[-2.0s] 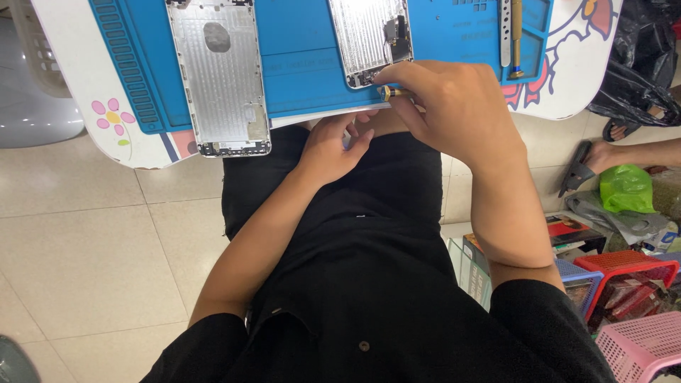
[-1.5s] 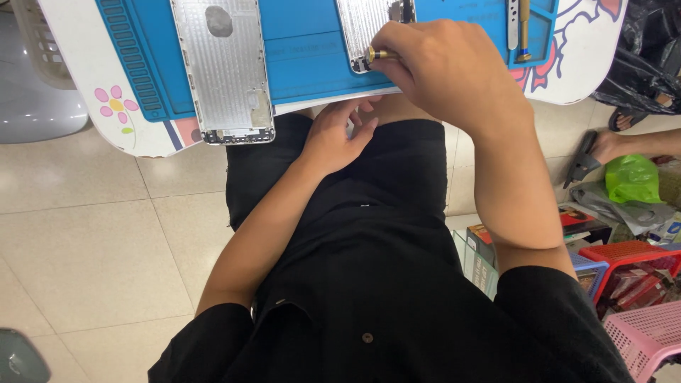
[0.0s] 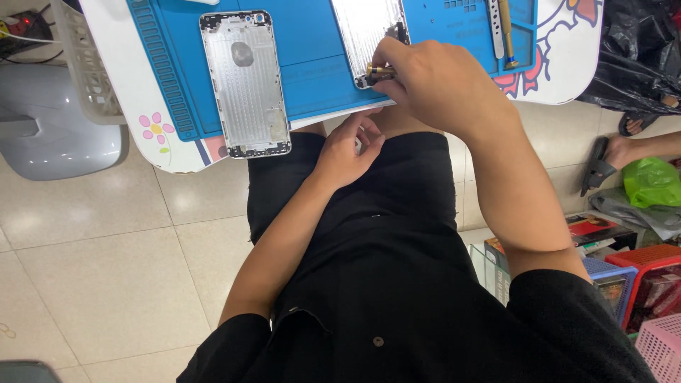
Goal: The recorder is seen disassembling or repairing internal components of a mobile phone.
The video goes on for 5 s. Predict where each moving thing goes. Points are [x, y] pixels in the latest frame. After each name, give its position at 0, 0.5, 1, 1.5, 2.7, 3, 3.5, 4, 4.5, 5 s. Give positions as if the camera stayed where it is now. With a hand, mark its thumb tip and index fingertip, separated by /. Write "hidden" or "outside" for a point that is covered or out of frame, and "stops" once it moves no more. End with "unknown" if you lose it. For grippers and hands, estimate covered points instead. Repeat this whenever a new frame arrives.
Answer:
gold precision screwdriver: [382, 73] [383, 73] [451, 22] [463, 13] [484, 111] [471, 93] [445, 76] [421, 83] [412, 81] [391, 74]
tiny black phone component: hidden hidden [422, 35] [433, 20] [427, 28] stops
left hand: [382, 142]/[379, 107] [384, 141]/[382, 110] [382, 140]/[381, 110] [386, 139]/[377, 131] [390, 145]/[394, 118] [395, 141]/[392, 116] [397, 137]/[396, 123] [399, 134]/[399, 119] [394, 135]/[395, 123] [392, 140]/[382, 135]
right hand: [377, 86]/[387, 64] [380, 84]/[391, 69] [432, 41]/[441, 36] [440, 21]/[451, 21] [518, 98]/[477, 94] [512, 88]/[472, 90] [441, 75]/[438, 72] [405, 82]/[405, 80] [391, 80]/[395, 80] [371, 81]/[369, 64]

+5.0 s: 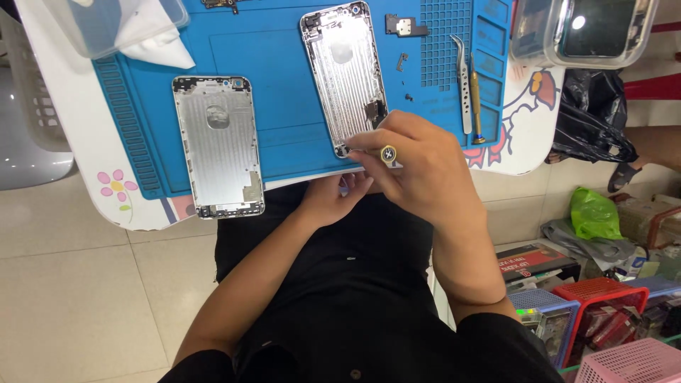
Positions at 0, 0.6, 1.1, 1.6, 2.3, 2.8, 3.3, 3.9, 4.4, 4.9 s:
gold precision screwdriver: [375, 153] hidden hidden hidden hidden [411, 145] [474, 130] [462, 138] [470, 137] [469, 135]
left hand: [370, 185]/[361, 179] [363, 182]/[355, 173] [362, 177]/[356, 174] [356, 176]/[356, 173] [357, 180]/[361, 167] [359, 185]/[366, 163] [422, 203]/[434, 196] [416, 158]/[418, 124] [420, 161]/[422, 123] [399, 171]/[396, 133]
right hand: [354, 156]/[354, 143] [341, 152]/[362, 145] [350, 156]/[352, 138] [342, 154]/[344, 137] [352, 155]/[355, 136] [416, 152]/[411, 135] [475, 127]/[488, 121] [461, 131]/[469, 131] [478, 131]/[487, 132] [471, 136]/[477, 130]

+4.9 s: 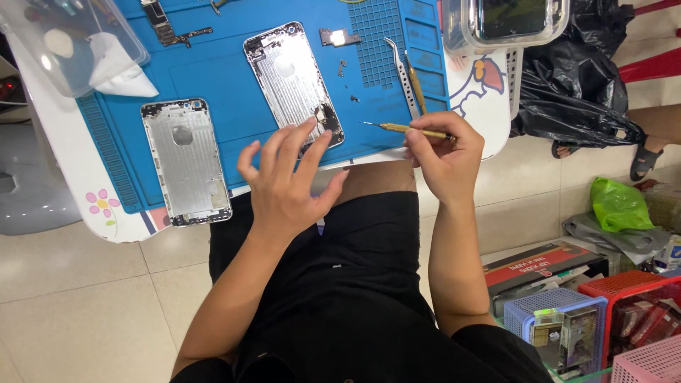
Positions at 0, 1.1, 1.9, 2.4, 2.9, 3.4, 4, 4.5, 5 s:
gold precision screwdriver: [410, 130] [368, 127] [356, 118] [353, 120] [352, 130] [352, 134] [351, 134] hidden hidden
left hand: [342, 171]/[329, 136] [329, 156]/[323, 135] [330, 158]/[322, 138] [329, 161]/[322, 139] [329, 162]/[321, 141] [328, 163]/[320, 142] stops
right hand: [411, 131]/[417, 125] [361, 122]/[364, 124] [338, 123]/[348, 116] [333, 126]/[345, 122] [330, 131]/[345, 130] [330, 134]/[344, 129] [329, 145]/[341, 132] [321, 125]/[334, 120] [322, 142]/[326, 124]

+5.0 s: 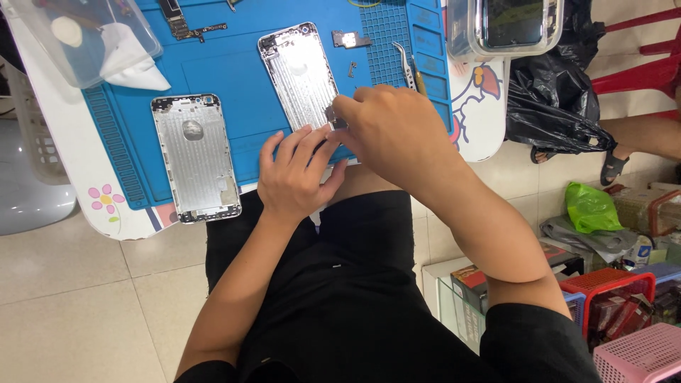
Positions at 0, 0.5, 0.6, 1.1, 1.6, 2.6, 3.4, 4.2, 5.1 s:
gold precision screwdriver: hidden hidden hidden hidden [348, 130] [410, 131] [407, 133] [415, 128] [414, 130]
left hand: [339, 157]/[333, 138] [340, 159]/[334, 138] [339, 159]/[333, 138] [341, 160]/[335, 138] [341, 158]/[334, 138] [371, 157]/[359, 121] [371, 161]/[364, 124] [373, 164]/[369, 129] [363, 166]/[365, 138]
right hand: [344, 135]/[349, 118] [356, 126]/[361, 115] [361, 130]/[358, 116] [357, 126]/[367, 114] [367, 128]/[353, 125] [407, 129]/[421, 116] [399, 132]/[411, 124] [409, 125]/[424, 115] [407, 127]/[422, 117]

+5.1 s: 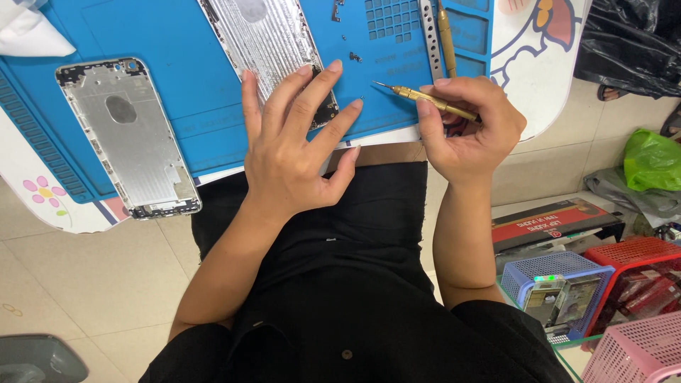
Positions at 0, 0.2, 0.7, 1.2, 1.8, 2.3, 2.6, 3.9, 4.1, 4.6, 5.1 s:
gold precision screwdriver: [432, 101] [427, 107] [401, 123] [323, 131] [306, 131] [267, 152] hidden hidden hidden [266, 165] [384, 137]
left hand: [353, 149]/[358, 110] [341, 164]/[344, 124] [303, 153]/[238, 98] [299, 144]/[247, 96] [304, 141]/[249, 94] [302, 149]/[247, 97] [304, 151]/[252, 101] [307, 155]/[269, 116] [312, 157]/[261, 106] [308, 159]/[255, 106] [313, 164]/[260, 106]
right hand: [423, 95]/[446, 83] [427, 98]/[451, 86] [392, 132]/[417, 113] [308, 135]/[320, 118] [282, 129]/[294, 123] [249, 156]/[258, 141] [239, 154]/[271, 143] [245, 155]/[262, 123] [262, 157]/[248, 126] [270, 173]/[234, 141] [370, 138]/[376, 93]

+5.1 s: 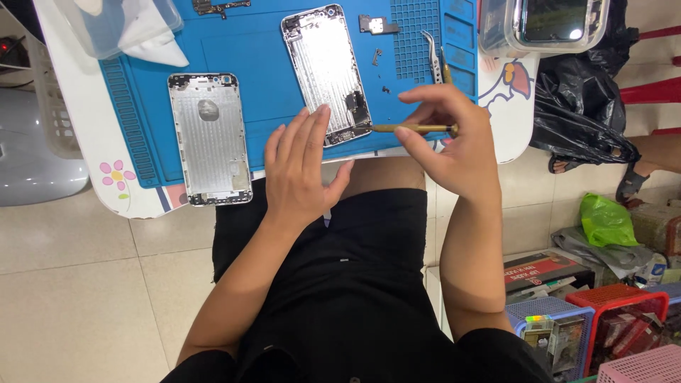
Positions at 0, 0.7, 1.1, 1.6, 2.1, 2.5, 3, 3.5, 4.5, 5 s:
gold precision screwdriver: [411, 129] [433, 124] [428, 124] [435, 123] [434, 118] [554, 152] [493, 268] [425, 280] [401, 198] [390, 158]
bare silver phone back housing: [211, 138] [211, 138] [211, 138] [211, 138] [211, 138] [211, 138] [201, 143] [226, 143] [234, 150] [234, 150]
left hand: [349, 162]/[323, 111] [387, 155]/[380, 107] [387, 160]/[387, 111] [380, 156]/[387, 112] [381, 157]/[383, 110] [353, 186]/[359, 153] [219, 218]/[192, 193] [257, 216]/[230, 191] [340, 210]/[319, 163] [332, 152]/[281, 94]
right hand: [400, 132]/[408, 98] [427, 114]/[444, 101] [421, 115]/[438, 102] [428, 114]/[446, 104] [433, 113]/[443, 109] [559, 156]/[562, 157] [525, 281]/[493, 262] [449, 281]/[422, 274] [390, 191]/[382, 195] [367, 155]/[382, 126]

